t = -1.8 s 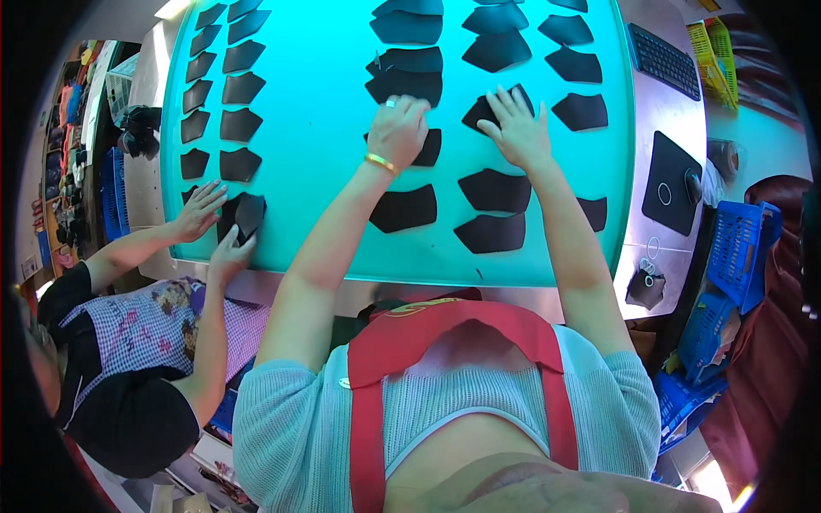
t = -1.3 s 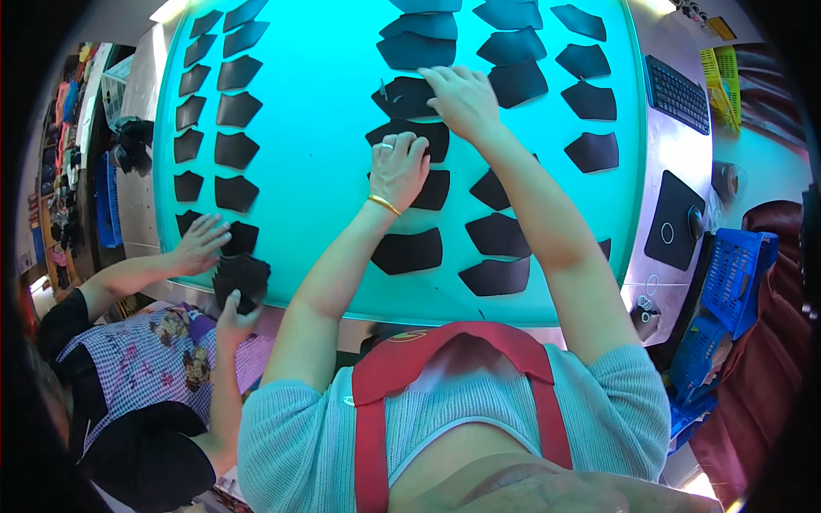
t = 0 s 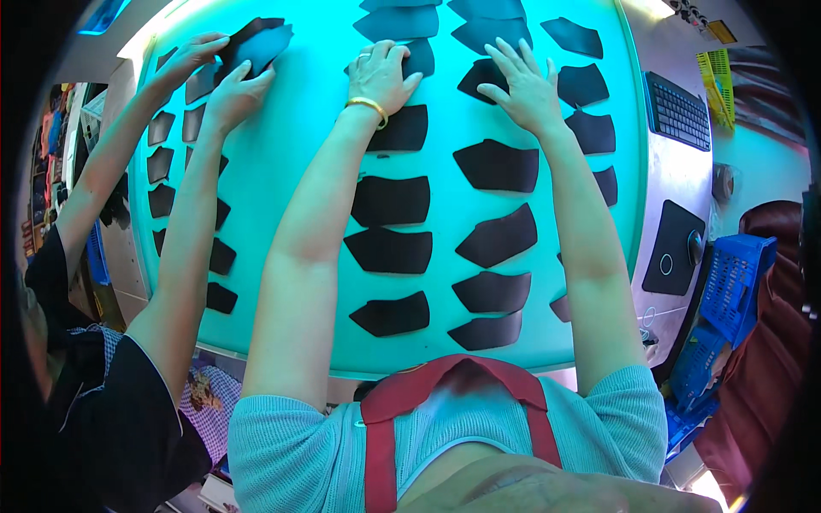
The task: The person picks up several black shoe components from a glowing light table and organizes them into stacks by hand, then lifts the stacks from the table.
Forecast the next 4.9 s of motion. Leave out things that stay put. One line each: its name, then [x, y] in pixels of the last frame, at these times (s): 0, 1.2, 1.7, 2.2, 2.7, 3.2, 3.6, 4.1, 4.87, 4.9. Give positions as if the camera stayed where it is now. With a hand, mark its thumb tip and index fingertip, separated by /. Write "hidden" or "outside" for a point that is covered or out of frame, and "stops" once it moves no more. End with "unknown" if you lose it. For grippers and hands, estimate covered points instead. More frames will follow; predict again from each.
black shoe component: [488, 332] [488, 332] [488, 332] [488, 332] [488, 332] [488, 332] [488, 332] [487, 328] [473, 321] [473, 321]
black shoe component: [498, 165] [498, 165] [498, 165] [522, 171] [496, 161] stops
black shoe component: [562, 308] [562, 308] [562, 308] [562, 308] [562, 308] [583, 306] [571, 297] stops
black computer mouse: [695, 246] [695, 246] [695, 246] [695, 246] [695, 246] [695, 246] [695, 246] [695, 246] [689, 238] [686, 232]
left hand: [414, 70]/[404, 50] outside [490, 135]/[500, 117] [501, 182]/[515, 162] [500, 246]/[511, 222] [471, 293]/[484, 286] [391, 256]/[383, 232] [462, 335]/[470, 322] [468, 353]/[456, 351] [469, 353]/[455, 353]
right hand: [481, 83]/[491, 46] [462, 63]/[473, 31] [560, 86]/[563, 67] [551, 150]/[569, 125] [547, 201]/[574, 174] [561, 267]/[593, 243] [543, 306]/[569, 282] [480, 352]/[495, 322] [684, 272]/[694, 262] [692, 264]/[704, 253]

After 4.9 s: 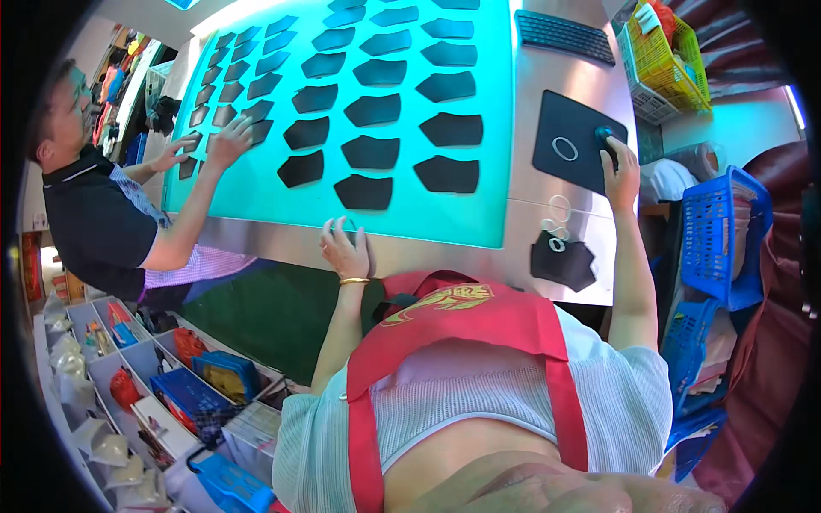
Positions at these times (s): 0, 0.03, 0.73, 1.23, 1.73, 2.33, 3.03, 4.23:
right hand: [593, 155]/[601, 141] [605, 151]/[616, 136] [597, 144]/[614, 132] [599, 136]/[617, 128] [600, 140]/[618, 131] [605, 132]/[620, 126] [600, 130]/[620, 123] [595, 139]/[616, 124]

